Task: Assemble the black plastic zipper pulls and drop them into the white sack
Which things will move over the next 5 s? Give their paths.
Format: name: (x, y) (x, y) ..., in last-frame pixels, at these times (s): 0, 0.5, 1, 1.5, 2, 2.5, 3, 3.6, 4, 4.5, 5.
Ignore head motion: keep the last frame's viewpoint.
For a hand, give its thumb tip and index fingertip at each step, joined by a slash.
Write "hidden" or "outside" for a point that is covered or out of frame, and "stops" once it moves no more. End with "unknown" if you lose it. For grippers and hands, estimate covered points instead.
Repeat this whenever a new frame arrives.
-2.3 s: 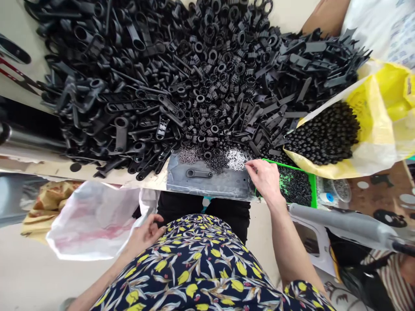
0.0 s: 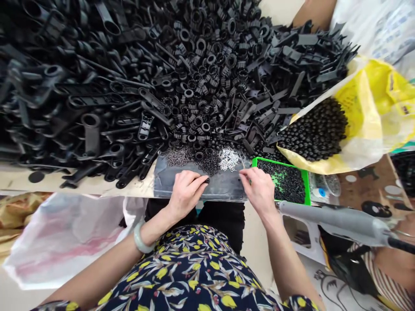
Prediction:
gray electric screwdriver: (337, 221) (337, 221) (337, 221) (337, 221) (337, 221) (337, 221) (361, 210) (254, 194) (238, 184) (240, 183) (237, 173)
left hand: (205, 182)/(208, 178) (213, 184)/(214, 179) stops
right hand: (242, 174)/(241, 175) (237, 171)/(236, 173) (246, 183)/(247, 187) (239, 184)/(238, 185) (216, 183)/(215, 183) (252, 225)/(250, 224) (284, 199)/(300, 180) (234, 177)/(242, 158) (228, 169)/(236, 168) (223, 173)/(229, 169) unknown

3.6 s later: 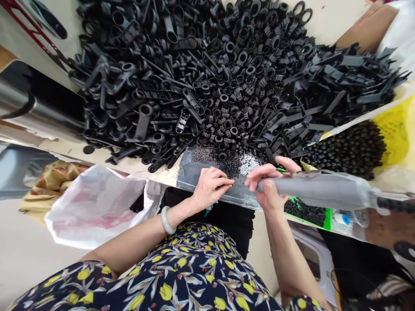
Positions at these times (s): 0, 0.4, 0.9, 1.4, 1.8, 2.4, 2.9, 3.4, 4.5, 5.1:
black zipper pull with ring end: (224, 184) (223, 185) (223, 185) (223, 183) (224, 182) (174, 181) (134, 193) hidden hidden hidden
gray electric screwdriver: (318, 188) (283, 180) (278, 180) (275, 174) (273, 171) (350, 234) stops
left hand: (232, 184)/(233, 183) (231, 184)/(233, 184) (231, 184)/(233, 182) (231, 185)/(228, 185) (231, 185)/(229, 184) (180, 182)/(180, 179) (140, 192)/(140, 185) (202, 156)/(205, 156) (217, 178)/(220, 177) (221, 175)/(221, 178)
right hand: (265, 180)/(273, 165) (259, 172)/(264, 172) (252, 175)/(257, 173) unknown

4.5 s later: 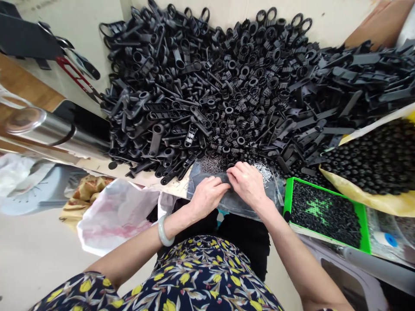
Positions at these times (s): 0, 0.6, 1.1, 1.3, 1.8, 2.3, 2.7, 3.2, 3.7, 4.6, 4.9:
black zipper pull with ring end: hidden hidden hidden hidden hidden hidden hidden hidden (214, 119) (221, 181) (223, 180)
left hand: (226, 189)/(229, 188) (229, 186)/(230, 189) (231, 191)/(230, 192) (231, 190)/(230, 192) (231, 192)/(230, 194) (234, 191)/(233, 194) (234, 188)/(235, 195) (200, 125)/(207, 124) (211, 126)/(214, 129) (210, 183)/(213, 179) (219, 182)/(218, 182)
right hand: (229, 172)/(229, 176) (242, 189)/(242, 187) (231, 191)/(230, 190) (232, 192)/(230, 190) (233, 197)/(227, 191) (233, 196)/(230, 191) (234, 190)/(232, 186) (237, 193)/(234, 190) (238, 197)/(235, 194) (242, 194)/(240, 194) (242, 194)/(239, 193)

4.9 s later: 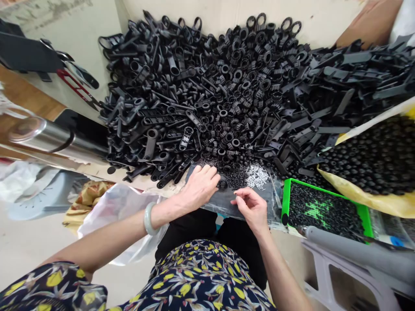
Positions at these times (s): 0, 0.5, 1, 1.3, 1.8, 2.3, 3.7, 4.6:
black zipper pull with ring end: (219, 183) (220, 198) (221, 200) (222, 199) (223, 198) (223, 198) (221, 196) (218, 200)
left hand: (215, 185)/(214, 185) (231, 206)/(228, 199) (229, 210)/(231, 202) (228, 210)/(230, 202) (229, 211)/(232, 201) (227, 213)/(231, 203) (227, 210)/(227, 197) (223, 204)/(228, 197)
right hand: (237, 197)/(235, 196) (237, 199)/(234, 197) (230, 203)/(226, 198) (231, 204)/(224, 198) (231, 205)/(225, 198) (230, 206)/(223, 199) (228, 197)/(228, 203) (254, 193)/(249, 184)

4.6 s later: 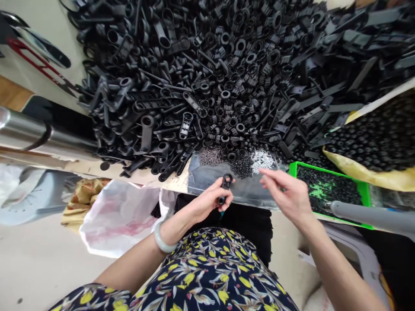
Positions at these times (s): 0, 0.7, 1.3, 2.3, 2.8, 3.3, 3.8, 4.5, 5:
black zipper pull with ring end: (224, 189) (224, 174) (217, 180) (230, 182) (228, 181) (233, 191) (221, 184) (235, 183) (232, 181)
flat black plastic cover strip: hidden (297, 145) hidden (236, 194) (227, 190) (228, 198) (217, 182) hidden hidden
left hand: (230, 193)/(233, 185) (238, 171)/(229, 166) (231, 184)/(225, 178) (235, 179)/(236, 174) (237, 182)/(239, 181) (239, 202)/(244, 191) unknown
right hand: (262, 179)/(255, 171) (286, 153)/(286, 156) (248, 184)/(246, 172) (235, 197)/(234, 192) (245, 194)/(246, 182) (230, 194)/(224, 185) (236, 183)/(224, 185) (273, 174)/(273, 175) (269, 172)/(268, 175)

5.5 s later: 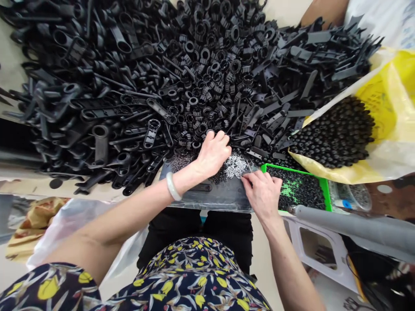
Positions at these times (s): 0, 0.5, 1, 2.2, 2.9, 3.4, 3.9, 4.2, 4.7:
left hand: (226, 148)/(224, 157) (228, 153)/(226, 159) (210, 190)/(213, 183) (210, 192)/(215, 186) (209, 188)/(206, 167) (209, 188)/(213, 182) (209, 187)/(210, 177) (208, 187)/(210, 181) (210, 188)/(213, 186)
right hand: (244, 176)/(245, 179) (244, 175)/(245, 181) (237, 180)/(236, 181) (220, 190)/(218, 189) (210, 202)/(207, 203) (211, 201)/(208, 201) (217, 191)/(212, 189) (215, 193)/(204, 188) (260, 230)/(258, 225)

